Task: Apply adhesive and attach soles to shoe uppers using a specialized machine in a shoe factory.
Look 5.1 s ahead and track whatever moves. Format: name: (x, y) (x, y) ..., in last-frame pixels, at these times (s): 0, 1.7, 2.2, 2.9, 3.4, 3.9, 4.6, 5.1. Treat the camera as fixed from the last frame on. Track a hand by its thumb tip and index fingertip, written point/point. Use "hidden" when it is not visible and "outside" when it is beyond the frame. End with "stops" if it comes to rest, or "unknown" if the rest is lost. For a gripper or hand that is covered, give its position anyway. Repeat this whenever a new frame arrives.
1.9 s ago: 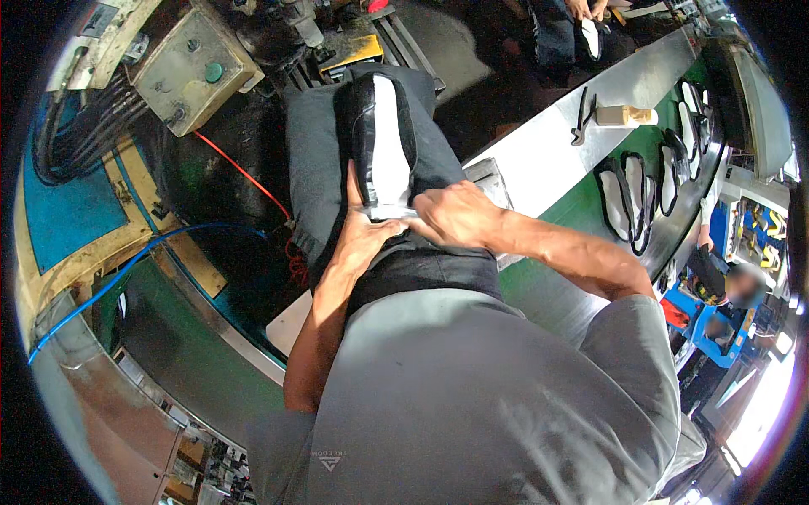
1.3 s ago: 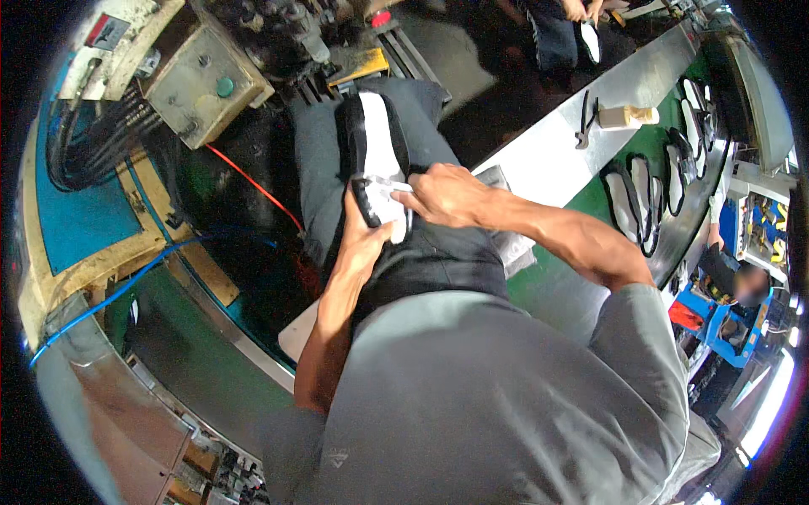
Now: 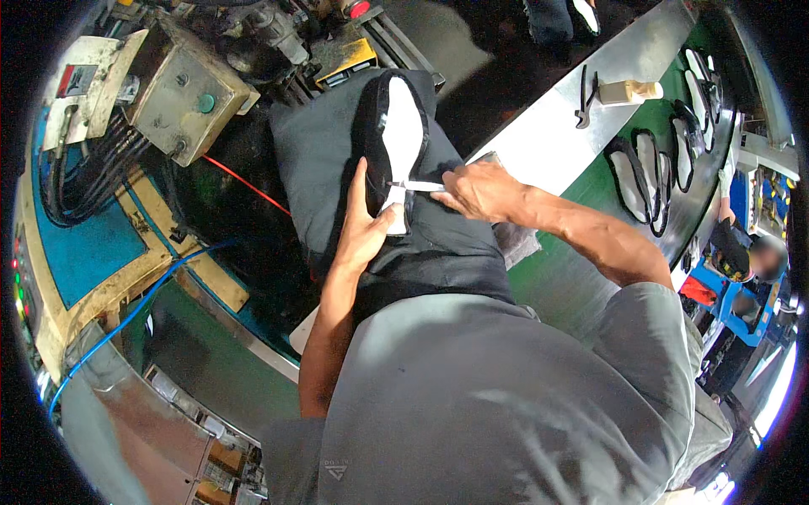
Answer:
black leather shoe with white insole: (396, 149) (401, 159) (396, 163) (402, 160) (419, 138) (423, 146) (390, 157) (416, 190)
silver lasting pliers: (425, 187) (450, 119) (432, 128) (432, 131) (503, 160) (512, 168) (523, 178) (523, 178)
left hand: (391, 198)/(364, 159) (393, 149)/(369, 124) (400, 172)/(367, 129) (402, 163)/(368, 121) (415, 174)/(397, 111) (399, 171)/(395, 111) (391, 198)/(342, 101) (363, 134)/(368, 92)
right hand: (441, 197)/(463, 189) (453, 140)/(451, 112) (449, 147)/(455, 129) (448, 147)/(454, 127) (503, 177)/(512, 165) (449, 181)/(450, 129) (414, 192)/(432, 133) (391, 138)/(390, 90)

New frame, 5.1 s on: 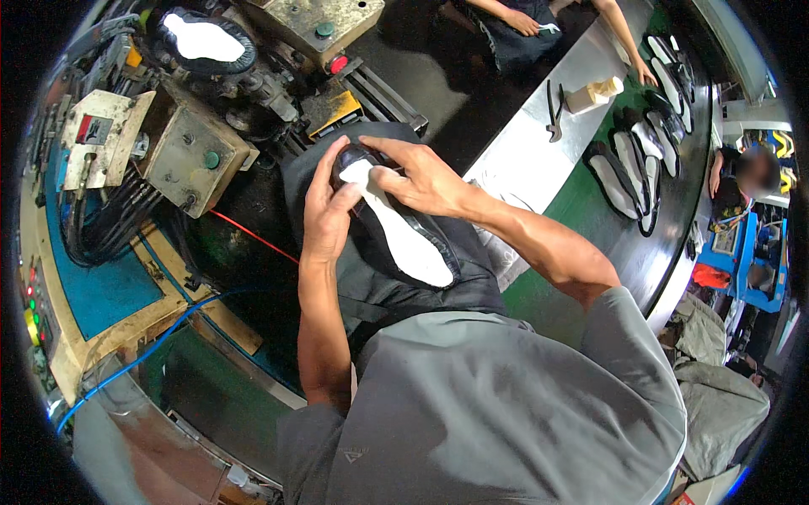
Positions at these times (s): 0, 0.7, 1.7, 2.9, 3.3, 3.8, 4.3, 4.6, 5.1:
black leather shoe with white insole: (398, 221) (405, 225) (414, 225) (194, 18) (191, 33) (187, 31) (165, 23) hidden hidden
black leather shoe with white insole: (206, 40) (206, 40) (206, 40) (164, 113) (226, 212) (268, 238) (280, 209) (276, 175) (264, 262)
left hand: (345, 177)/(348, 141) (356, 144)/(374, 140) (376, 146)/(381, 135) (181, 141)/(181, 117) (201, 245)/(245, 197) (242, 257)/(283, 218) (256, 225)/(286, 200) (253, 196)/(284, 177) (252, 267)/(258, 263)
right hand: (370, 178)/(366, 137) (363, 152)/(355, 149) (385, 179)/(389, 145) (215, 69)/(190, 41) (209, 75)/(186, 50) (204, 77)/(178, 50) (176, 52)/(163, 35) (191, 32)/(183, 18) (208, 5)/outside

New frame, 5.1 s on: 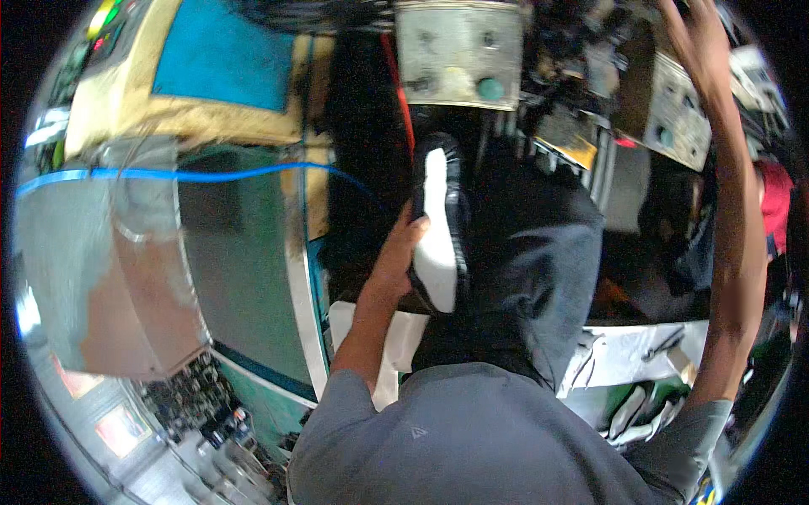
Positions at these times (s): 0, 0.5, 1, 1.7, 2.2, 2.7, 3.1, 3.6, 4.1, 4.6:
black leather shoe with white insole: (439, 227) (257, 193) hidden hidden hidden hidden hidden hidden hidden hidden
black leather shoe with white insole: (632, 410) (632, 410) (632, 410) (632, 410) (609, 404) (624, 385) (593, 328) (570, 330) (573, 359) (578, 359)
left hand: (427, 222)/(419, 202) (283, 234)/(274, 211) (285, 187)/(285, 174) (435, 196)/(438, 189) (570, 294)/(574, 288) (626, 365)/(650, 329) (575, 284)/(582, 228) (554, 262)/(585, 236) (589, 274)/(606, 262) (599, 277)/(611, 269)
right hand: outside (646, 310)/(651, 300) (645, 356)/(647, 345) (594, 427)/(617, 433) (600, 395)/(604, 409) (599, 377)/(610, 366) (570, 334)/(599, 303) (543, 344)/(581, 306) (607, 312)/(629, 289) (603, 302)/(617, 281)

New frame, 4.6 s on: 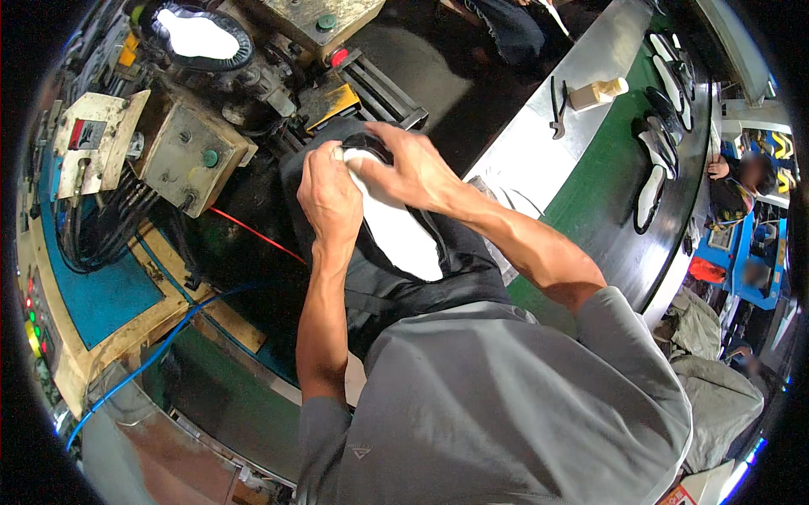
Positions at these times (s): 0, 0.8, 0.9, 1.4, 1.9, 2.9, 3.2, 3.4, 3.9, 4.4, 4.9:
black leather shoe with white insole: (393, 215) (372, 226) (356, 214) (354, 223) (337, 183) (372, 198) (372, 205) stops
silver lasting pliers: (516, 199) (516, 199) (516, 199) (516, 199) (516, 199) (460, 169) (380, 175) (375, 174) (394, 173) (385, 174) (379, 173)
left hand: (339, 156)/(336, 141) (339, 214)/(330, 165) (332, 262)/(290, 175) (363, 238)/(323, 192) (338, 204)/(312, 182) (373, 209)/(348, 182) (370, 214)/(342, 192) (373, 213)/(344, 191) (355, 182)/(349, 183) (354, 203)/(347, 197) (372, 228)/(359, 208)
right hand: (360, 162)/(363, 138) (396, 266)/(407, 197) (390, 265)/(396, 183) (394, 221)/(379, 169) (353, 225)/(363, 162) (462, 175)/(459, 191) (396, 184)/(412, 179) (386, 183)/(403, 170) (402, 176)/(426, 171) (389, 184)/(421, 182) (385, 184)/(412, 177)

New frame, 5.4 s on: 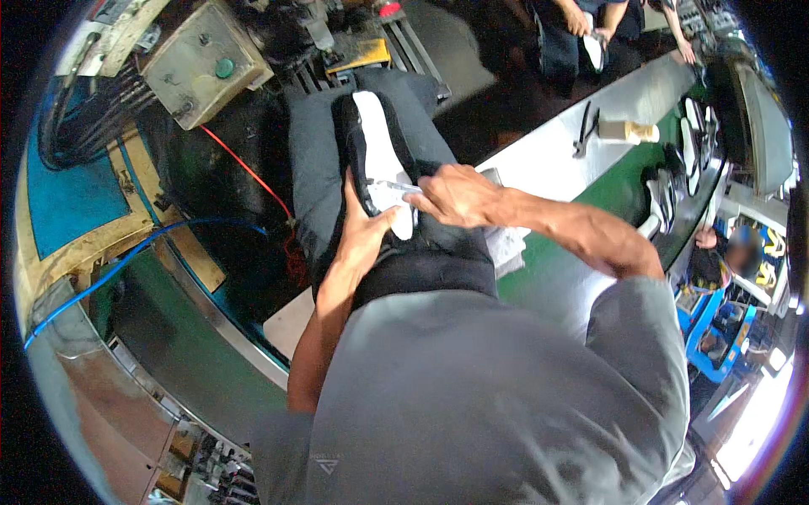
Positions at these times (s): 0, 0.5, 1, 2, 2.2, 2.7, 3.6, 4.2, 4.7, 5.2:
black leather shoe with white insole: (378, 164) (351, 184) (396, 147) (406, 149) (401, 152) (408, 157) (394, 169) (400, 166) (399, 162) (428, 146)
silver lasting pliers: (403, 188) (457, 126) (442, 172) (447, 143) (439, 146) (447, 135) (446, 127) (429, 120) (424, 150) (508, 165)
left hand: (401, 210)/(359, 166) (295, 185)/(281, 114) (401, 205)/(365, 149) (397, 178)/(367, 136) (397, 144)/(374, 118) (403, 137)/(381, 113) (398, 162)/(376, 121) (410, 173)/(388, 120) (405, 179)/(385, 128) (419, 181)/(436, 124)
right hand: (411, 201)/(437, 200) (459, 149)/(478, 166) (449, 189)/(454, 180) (450, 159)/(465, 155) (443, 162)/(454, 165) (445, 152)/(458, 156) (464, 142)/(466, 132) (455, 135)/(452, 123) (448, 153)/(450, 140) (491, 177)/(519, 143)

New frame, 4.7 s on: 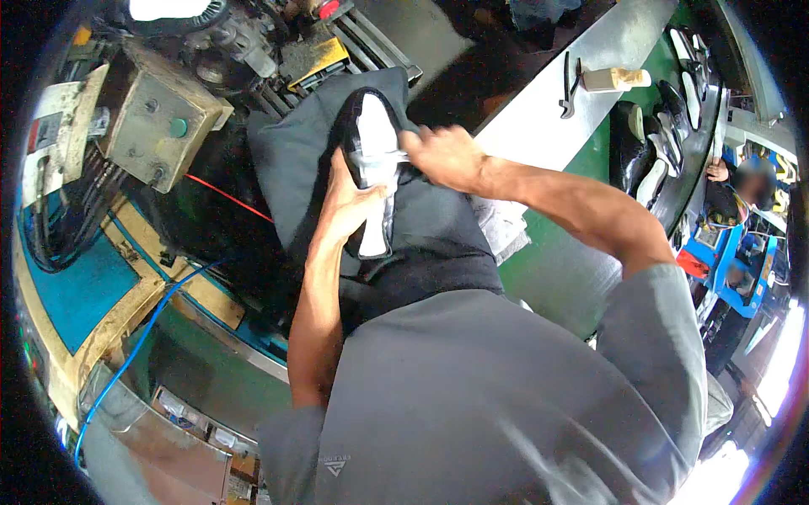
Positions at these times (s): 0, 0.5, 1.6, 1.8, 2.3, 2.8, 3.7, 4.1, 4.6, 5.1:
black leather shoe with white insole: (171, 9) (171, 9) (171, 9) (171, 9) (171, 9) (171, 9) (171, 9) (171, 9) (140, 121) (267, 206)
black leather shoe with white insole: (373, 172) (395, 152) (379, 202) (376, 201) (400, 202) (399, 200) (370, 167) (396, 115) outside (144, 2)
silver lasting pliers: (392, 158) (488, 147) (489, 157) stops
left hand: (383, 188)/(351, 141) (395, 190)/(396, 129) (311, 163)/(313, 115) (276, 147)/(319, 105) (342, 119)/(355, 105) (352, 103)/(375, 92) (311, 109)/(327, 105) (157, 65)/(170, 66) (117, 153)/(147, 110) (241, 214)/(267, 190)
right hand: (420, 152)/(418, 138) (472, 164)/(494, 121) (373, 139)/(346, 114) (359, 121)/(326, 111) (348, 126)/(338, 113) (359, 111)/(352, 108) (411, 244)/(368, 209) (438, 207)/(412, 162) (190, 24)/(130, 8) (182, 44)/(137, 33)

